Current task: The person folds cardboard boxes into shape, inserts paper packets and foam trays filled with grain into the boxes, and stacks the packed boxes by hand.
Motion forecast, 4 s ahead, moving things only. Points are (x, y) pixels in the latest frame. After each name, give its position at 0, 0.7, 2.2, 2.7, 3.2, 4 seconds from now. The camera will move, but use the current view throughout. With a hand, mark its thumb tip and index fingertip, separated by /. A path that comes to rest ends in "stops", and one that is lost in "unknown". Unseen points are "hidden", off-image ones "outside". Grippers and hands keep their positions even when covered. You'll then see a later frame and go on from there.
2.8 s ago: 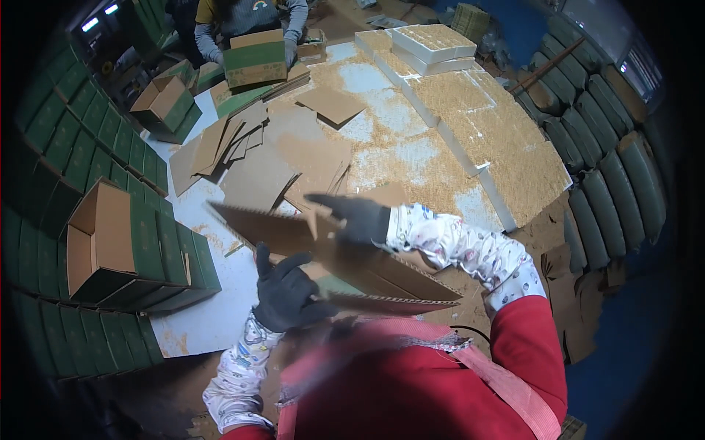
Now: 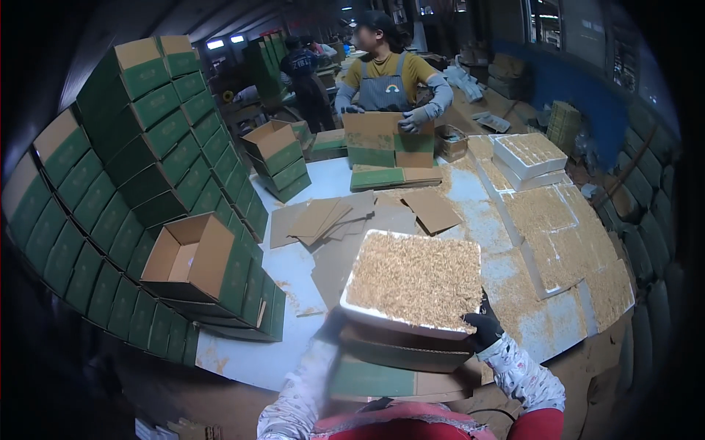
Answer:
green and brown cardboard box: (405, 344) (405, 344) (405, 344) (405, 344) (419, 334) (278, 232)
foam tray filled with grain: (415, 282) (411, 333) (463, 328) hidden hidden hidden
flat cardboard sheet: (335, 264) (335, 264) (416, 318) (411, 338) (411, 338) (265, 229)
small paper packet: hidden hidden (505, 306) (435, 336) (435, 336) (312, 228)
left hand: (349, 296)/(361, 294) (358, 334)/(364, 307) (414, 364)/(418, 356) (350, 350)/(368, 330) (374, 357)/(367, 336) (152, 297)/(152, 289)
right hand: (468, 323)/(472, 283) (458, 359)/(476, 320) (506, 318)/(513, 314) (482, 341)/(481, 318) (453, 338)/(464, 315) (334, 243)/(323, 246)

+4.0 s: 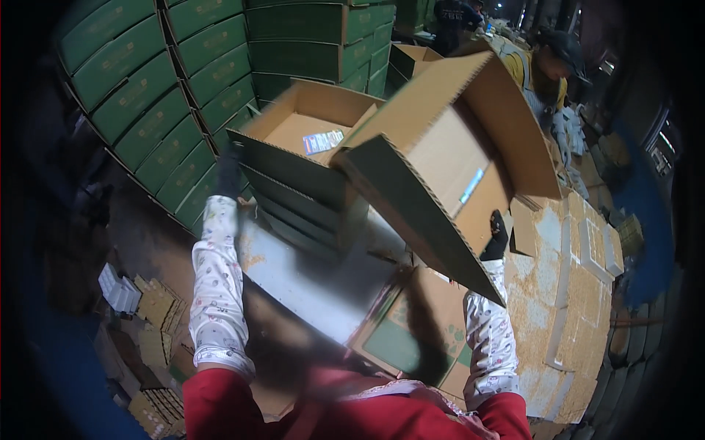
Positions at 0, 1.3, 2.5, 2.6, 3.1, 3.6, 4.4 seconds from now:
green and brown cardboard box: (452, 170) (320, 107) stops
green and brown cardboard box: (419, 330) (464, 349) (514, 371) (505, 372) (509, 372) (519, 338) (504, 335)
left hand: (225, 150)/(229, 141) (409, 328)/(399, 314) (489, 390)/(502, 357) (506, 371)/(521, 346) (490, 384)/(507, 349) (431, 381)/(434, 375) (473, 308)/(480, 299)
right hand: (488, 216)/(475, 210) (504, 358)/(514, 358) (547, 354)/(547, 345) (535, 369)/(533, 366) (547, 322)/(555, 310) (505, 372)/(503, 357) (542, 368)/(538, 369)

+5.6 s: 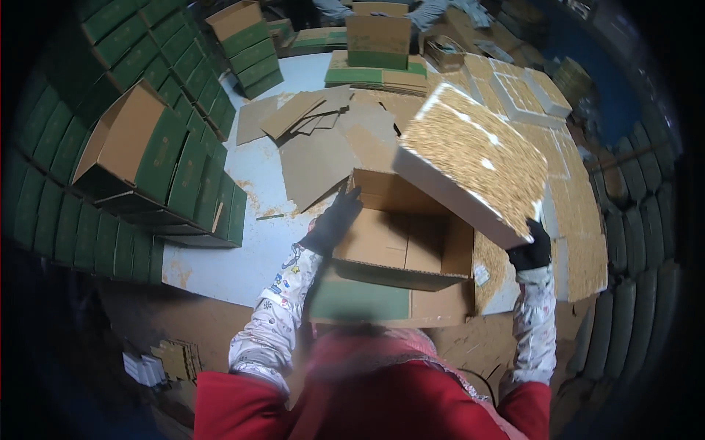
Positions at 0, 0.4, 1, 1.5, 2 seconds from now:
foam tray filled with grain: (474, 162) (414, 229) (402, 249) stops
flat cardboard sheet: (314, 165) (314, 165) (314, 165) (325, 161) (351, 131)
left hand: (352, 208)/(351, 195) (345, 200)/(362, 195) (341, 199)/(327, 180) (330, 189)/(327, 171) (334, 151)/(334, 138)
right hand: (527, 224)/(518, 201) (474, 281)/(481, 230) (444, 284)/(453, 273) (500, 245)/(498, 237) (476, 270)/(478, 266)

